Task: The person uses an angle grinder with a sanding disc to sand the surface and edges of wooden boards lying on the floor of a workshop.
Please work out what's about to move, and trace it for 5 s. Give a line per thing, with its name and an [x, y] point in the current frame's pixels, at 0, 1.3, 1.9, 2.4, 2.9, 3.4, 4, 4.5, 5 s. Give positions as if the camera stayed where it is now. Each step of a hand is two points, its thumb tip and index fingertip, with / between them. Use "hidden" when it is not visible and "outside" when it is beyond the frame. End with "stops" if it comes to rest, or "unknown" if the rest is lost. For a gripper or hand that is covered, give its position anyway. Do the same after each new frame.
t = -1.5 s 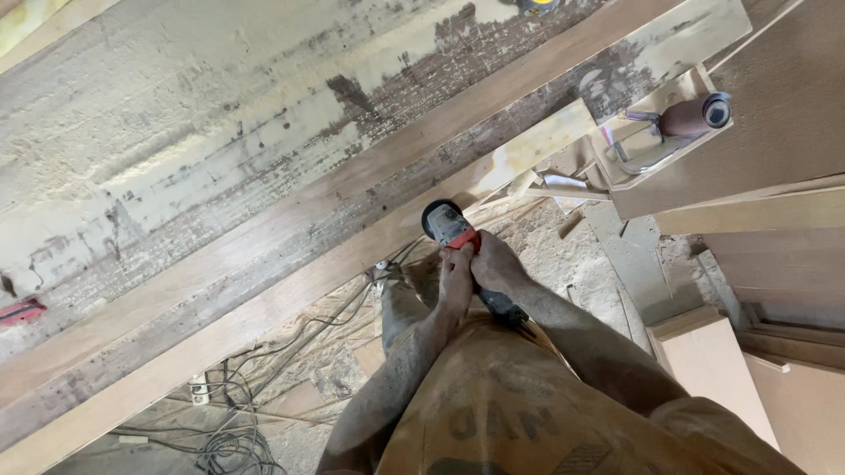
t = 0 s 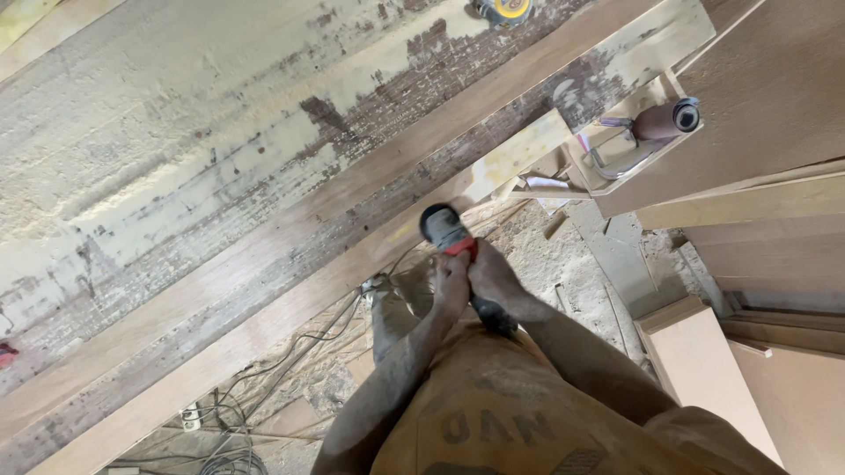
red and grey angle grinder: [465, 255] [478, 244] [501, 222] [505, 215] [501, 217] [509, 201] [496, 203] [510, 192] [518, 188]
left hand: [463, 244]/[455, 246] [487, 225]/[479, 234] [511, 210]/[508, 218] [518, 207]/[518, 214] [508, 200]/[510, 217] [523, 181]/[512, 194] [516, 175]/[507, 188] [523, 169]/[517, 183] [545, 167]/[525, 181]
right hand: [452, 265]/[450, 256] [472, 244]/[474, 241] [475, 237]/[476, 231] [504, 210]/[503, 211] [504, 202]/[507, 205] [504, 194]/[507, 200] [493, 184]/[500, 193] [495, 182]/[502, 194] [498, 175]/[507, 190]

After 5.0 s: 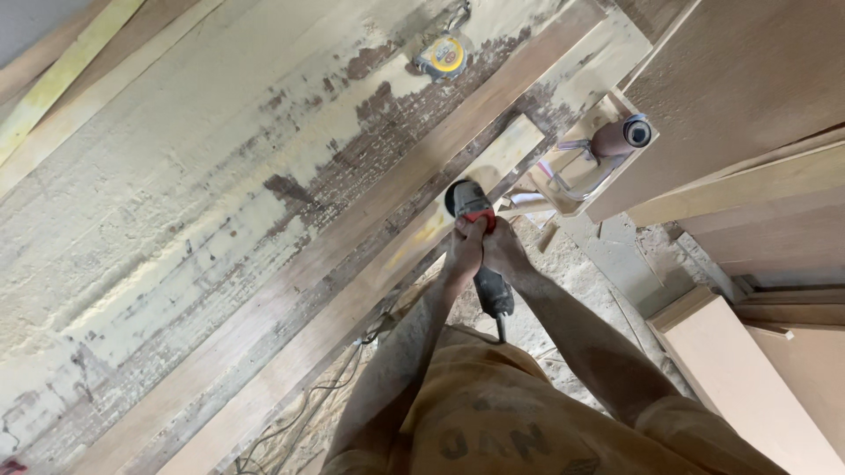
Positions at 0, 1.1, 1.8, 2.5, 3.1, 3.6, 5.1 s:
red and grey angle grinder: [481, 234] [523, 267] [492, 275] [501, 262] [492, 259] [495, 256] [493, 245]
left hand: [501, 212]/[488, 223] [361, 335]/[347, 310] stops
right hand: [458, 225]/[472, 236] [489, 265]/[506, 260] [455, 281]/[480, 274] [467, 260]/[490, 262] [458, 258]/[478, 261] [462, 256]/[483, 255] [459, 239]/[483, 246]

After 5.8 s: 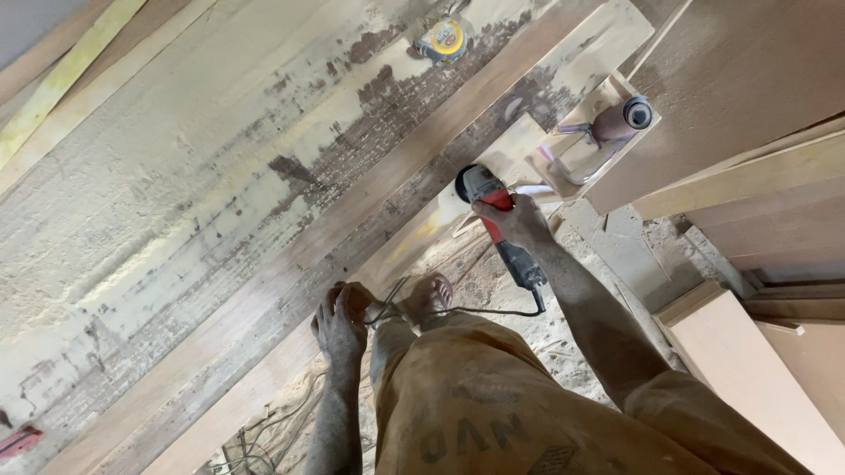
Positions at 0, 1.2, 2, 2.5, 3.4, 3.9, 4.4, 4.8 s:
red and grey angle grinder: [500, 215] [501, 233] [508, 206] [481, 246] [471, 270] [520, 234] [484, 266] [507, 243]
right hand: [466, 211]/[491, 215] [471, 225]/[491, 230] [472, 205]/[498, 206] [451, 257]/[474, 250] [444, 281]/[469, 270] [489, 224]/[509, 232] [457, 277]/[479, 265] [475, 249]/[496, 242]

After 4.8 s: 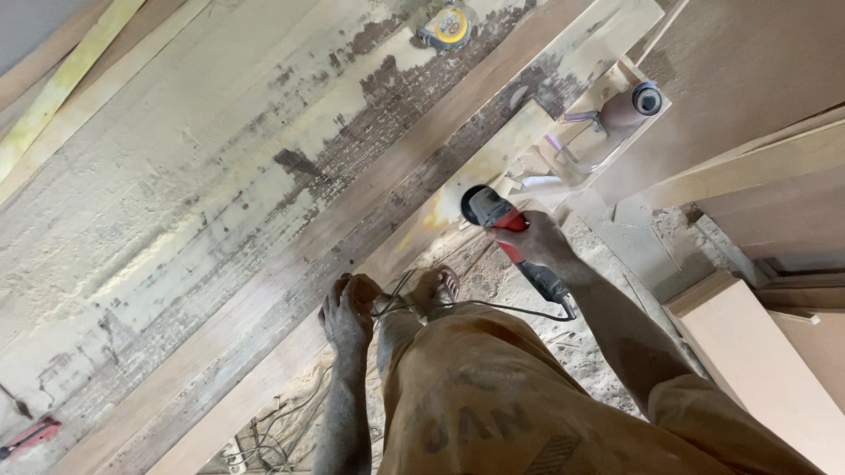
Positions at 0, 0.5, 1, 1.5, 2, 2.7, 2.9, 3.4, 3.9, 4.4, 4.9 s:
red and grey angle grinder: [511, 234] [471, 274] [527, 224] [481, 255] [515, 220] [509, 234] [485, 262] [488, 264] [517, 230] [500, 227] [471, 247]
right hand: [478, 240]/[500, 233] [444, 288]/[468, 271] [490, 226]/[512, 225] [452, 268]/[475, 257] [483, 215]/[506, 218] [479, 228]/[499, 230] [458, 271]/[481, 258] [459, 267]/[482, 258] [486, 221]/[509, 226] [469, 234]/[493, 227] [441, 259]/[465, 248]

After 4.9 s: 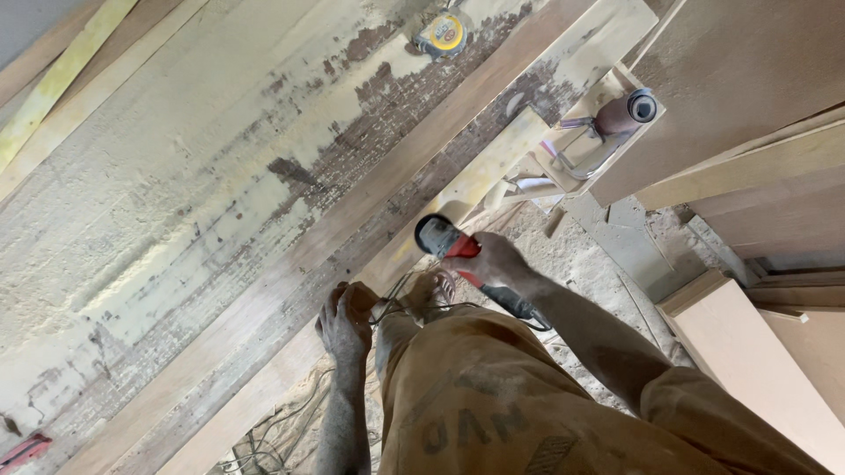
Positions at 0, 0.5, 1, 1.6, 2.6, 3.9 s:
red and grey angle grinder: [469, 257] [489, 236] [500, 221] [499, 242] [517, 211] [457, 283]
right hand: [438, 270]/[462, 257] [458, 238]/[484, 235] [465, 227]/[489, 228] [468, 246]/[490, 243] [484, 204]/[507, 211] [430, 301]/[453, 282]

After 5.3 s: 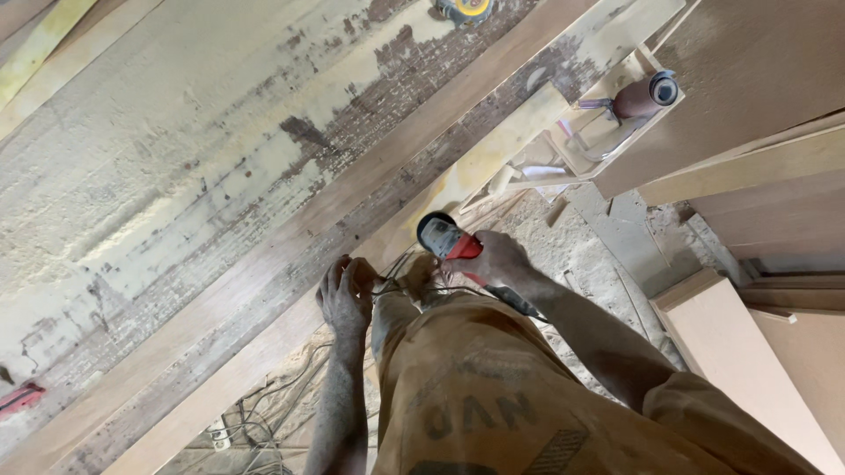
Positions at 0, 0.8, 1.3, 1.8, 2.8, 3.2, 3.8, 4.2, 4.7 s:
red and grey angle grinder: [470, 257] [509, 237] [470, 258] [519, 226] [484, 248] [467, 240] [513, 215] [506, 231] [470, 245]
left hand: [372, 287]/[356, 264] [373, 286]/[355, 262] [373, 288]/[356, 264] [373, 288]/[355, 263] [374, 286]/[356, 263] [372, 289]/[356, 265] [373, 289]/[356, 264] [513, 314]/[485, 267] [489, 331]/[474, 298]
right hand: [438, 273]/[465, 257] [475, 237]/[501, 233] [442, 270]/[464, 254] [486, 232]/[508, 225] [450, 250]/[475, 246] [440, 254]/[465, 241] [481, 221]/[507, 216] [484, 229]/[503, 213] [433, 229]/[468, 193]

